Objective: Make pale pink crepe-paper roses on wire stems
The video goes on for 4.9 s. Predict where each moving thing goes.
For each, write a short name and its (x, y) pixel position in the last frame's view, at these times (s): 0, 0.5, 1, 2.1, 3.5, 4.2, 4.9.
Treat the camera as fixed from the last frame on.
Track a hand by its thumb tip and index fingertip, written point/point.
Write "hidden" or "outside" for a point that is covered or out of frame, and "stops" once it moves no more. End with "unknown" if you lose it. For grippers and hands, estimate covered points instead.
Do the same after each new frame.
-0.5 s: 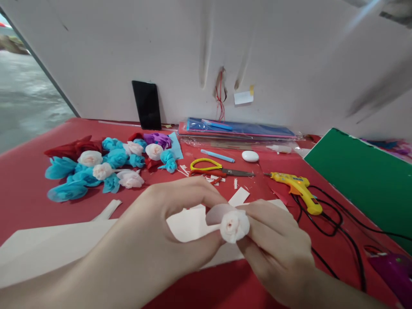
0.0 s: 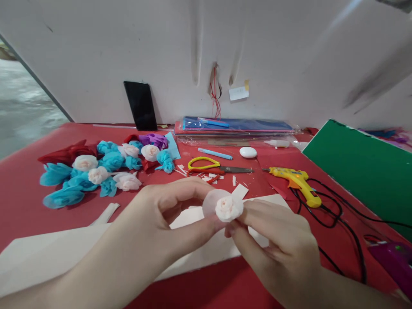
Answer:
pale pink crepe-paper rose on wire stem: (229, 209) (225, 207) (225, 207) (222, 202) (214, 199) (222, 210) (223, 208)
pale pink crepe-paper petal: (212, 203) (211, 202) (212, 203) (208, 199) (202, 196) (209, 206) (212, 202)
left hand: (225, 211)/(233, 217) (226, 215)/(228, 223) (231, 209)/(230, 219) (233, 203)/(230, 215) (229, 205)/(224, 231) (239, 191)/(231, 206) (235, 215)/(229, 228)
right hand: (231, 207)/(231, 244) (234, 214)/(237, 250) (233, 214)/(238, 250) (224, 212)/(223, 230) (227, 212)/(234, 245) (208, 272)/(228, 245) (204, 255)/(221, 235)

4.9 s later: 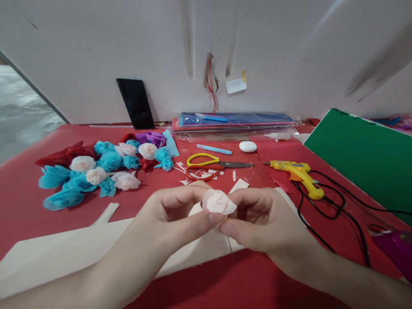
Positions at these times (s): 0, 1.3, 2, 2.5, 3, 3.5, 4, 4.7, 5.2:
pale pink crepe-paper rose on wire stem: (220, 203) (228, 261) (223, 270) (229, 256) (243, 216) (240, 200) (234, 203) (228, 203) (227, 205)
pale pink crepe-paper petal: (207, 198) hidden hidden (226, 238) (233, 203) (223, 196) (217, 198) (211, 201) (211, 202)
left hand: (232, 211)/(225, 224) (212, 224)/(223, 264) (214, 222)/(221, 263) (192, 217)/(223, 213) (201, 201)/(207, 200) (203, 203)/(211, 223) (208, 210)/(213, 218) (211, 201)/(214, 217) (211, 201)/(212, 220)
right hand: (200, 252)/(218, 232) (212, 236)/(219, 258) (218, 229)/(223, 252) (223, 219)/(221, 236) (209, 220)/(217, 236) (208, 230)/(213, 237) (205, 224)/(209, 246) (213, 222)/(210, 251) (213, 224)/(216, 261)

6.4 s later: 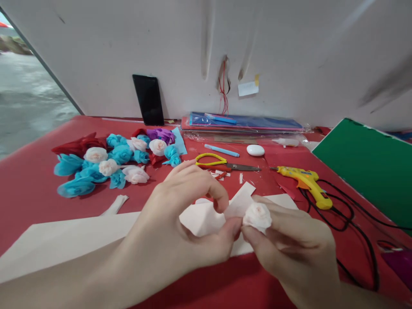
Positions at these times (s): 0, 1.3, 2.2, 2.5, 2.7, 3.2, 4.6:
pale pink crepe-paper rose on wire stem: (258, 217) (271, 211) (259, 215) (255, 214) (253, 211) (247, 203) (253, 216)
pale pink crepe-paper petal: (247, 215) (253, 201) (239, 206) (236, 207) (234, 204) (230, 197) hidden
left hand: (225, 211)/(226, 221) (231, 213)/(239, 233) (233, 218)/(233, 238) (234, 213)/(238, 229) (229, 210)/(229, 237) (230, 207)/(234, 223) (226, 229)/(265, 234)
right hand: (247, 218)/(247, 256) (241, 211)/(255, 245) (228, 232)/(230, 250) (225, 231)/(232, 242) (221, 227)/(227, 244) (223, 224)/(231, 231) (245, 214)/(247, 223)

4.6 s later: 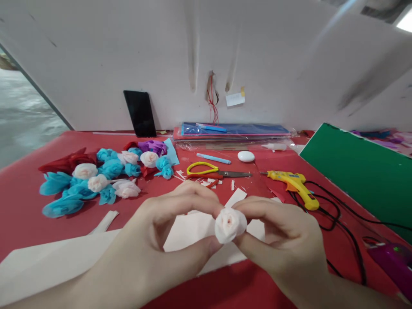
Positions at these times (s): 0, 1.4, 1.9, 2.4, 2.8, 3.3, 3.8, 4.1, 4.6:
pale pink crepe-paper rose on wire stem: (230, 224) (211, 251) (225, 229) (227, 217) (223, 220) (218, 222) (216, 229) (217, 237) (216, 261)
right hand: (224, 222)/(223, 231) (205, 243)/(228, 287) (206, 253)/(222, 255) (199, 261)/(226, 246) (197, 243)/(215, 243) (197, 255)/(218, 249) (194, 269)/(222, 252) (195, 250)/(223, 259) (206, 260)/(211, 292)

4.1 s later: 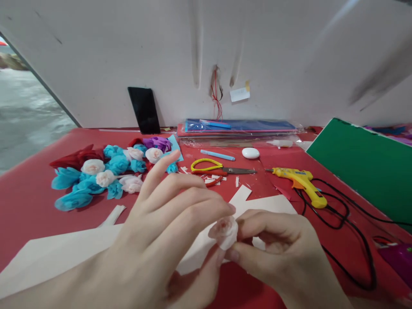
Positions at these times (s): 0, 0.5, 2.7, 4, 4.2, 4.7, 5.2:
pale pink crepe-paper rose on wire stem: (224, 232) (223, 256) (230, 241) (228, 237) (229, 236) (228, 231) (225, 236)
left hand: (218, 249)/(235, 241) (205, 225)/(238, 224) unknown
right hand: (202, 244)/(231, 254) (213, 255)/(218, 286) (215, 258)/(229, 263) (207, 249)/(222, 269) (212, 245)/(226, 269) (222, 234)/(226, 255) (224, 236)/(225, 263)

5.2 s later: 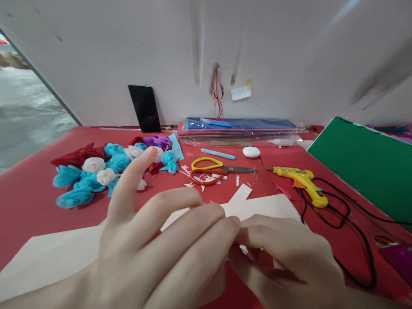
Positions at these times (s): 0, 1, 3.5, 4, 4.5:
pale pink crepe-paper rose on wire stem: (226, 234) (220, 244) (214, 285) (224, 276) (225, 285)
left hand: (212, 219)/(230, 230) (197, 218)/(233, 242) unknown
right hand: (225, 234)/(225, 261) (213, 242)/(235, 263) outside/(236, 308) outside/(220, 276) outside/(219, 287)

